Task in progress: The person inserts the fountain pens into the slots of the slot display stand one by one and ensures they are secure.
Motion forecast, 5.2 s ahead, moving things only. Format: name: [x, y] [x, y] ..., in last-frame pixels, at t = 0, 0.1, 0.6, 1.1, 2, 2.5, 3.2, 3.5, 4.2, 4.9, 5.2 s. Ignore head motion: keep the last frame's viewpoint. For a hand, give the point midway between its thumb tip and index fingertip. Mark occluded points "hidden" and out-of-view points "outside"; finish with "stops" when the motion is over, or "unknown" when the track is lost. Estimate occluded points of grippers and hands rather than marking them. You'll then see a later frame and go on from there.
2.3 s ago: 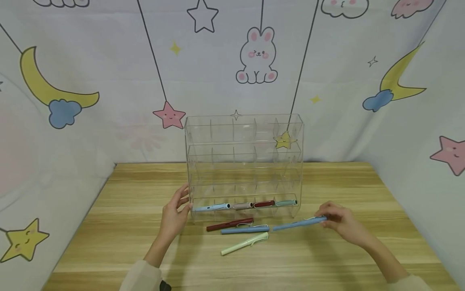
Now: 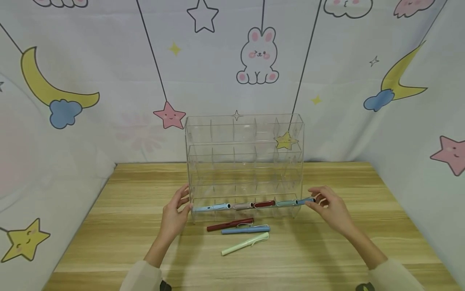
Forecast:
pale green fountain pen: [245, 244] [245, 244] [245, 244] [245, 244] [245, 244] [245, 244] [242, 245] [242, 243] [238, 221] [230, 183] [222, 181]
right hand: [302, 198] [304, 198] [306, 200] [307, 201] [267, 233] [257, 238] [255, 245] [254, 244] [258, 219] [245, 183] [235, 181]

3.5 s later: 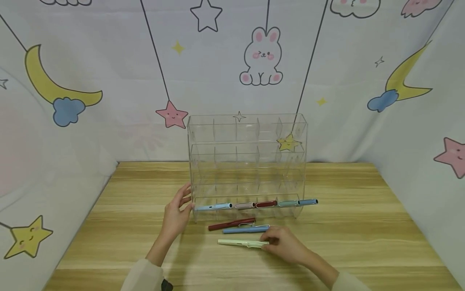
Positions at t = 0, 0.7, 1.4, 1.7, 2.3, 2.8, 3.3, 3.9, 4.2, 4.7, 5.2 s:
pale green fountain pen: [243, 243] [240, 222] [232, 182] [224, 180] [216, 180] stops
right hand: [256, 244] [260, 219] [247, 183] [238, 181] [224, 179] [224, 177] [226, 178] [235, 184] [244, 202] [256, 226] [260, 228]

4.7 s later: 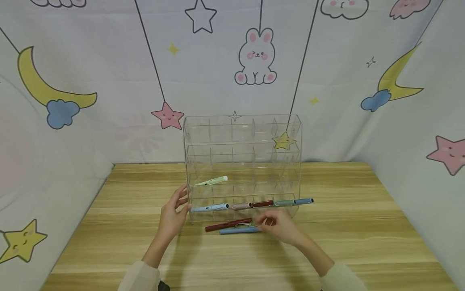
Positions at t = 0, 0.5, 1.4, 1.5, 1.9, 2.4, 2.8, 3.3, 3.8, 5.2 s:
blue fountain pen: [243, 230] [244, 230] [245, 233] [246, 233] [252, 238] [259, 207] [260, 182] [251, 180] [240, 180] [231, 180]
right hand: [252, 225] [257, 227] [258, 232] [259, 231] [264, 231] [275, 204] [274, 182] [263, 179] [250, 176] [244, 176]

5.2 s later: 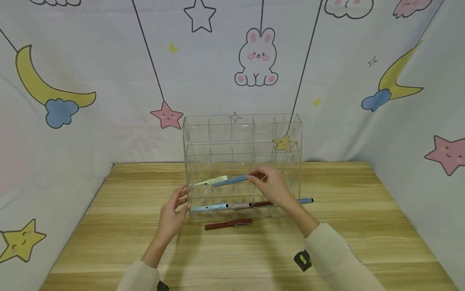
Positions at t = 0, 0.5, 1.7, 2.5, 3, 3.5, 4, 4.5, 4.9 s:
dark red fountain pen: [228, 224] [228, 224] [228, 224] [228, 224] [232, 226] [228, 229] [227, 239] stops
right hand: [244, 176] [244, 175] [247, 215] [242, 227] [239, 228] [237, 235] [237, 238] stops

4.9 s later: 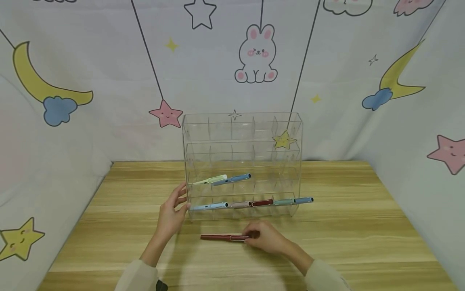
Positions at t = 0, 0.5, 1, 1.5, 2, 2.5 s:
dark red fountain pen: [227, 238] [234, 237] [245, 228] [266, 195] [272, 177] [254, 178]
right hand: [239, 237] [244, 232] [259, 219] [283, 189] [285, 175] [266, 174]

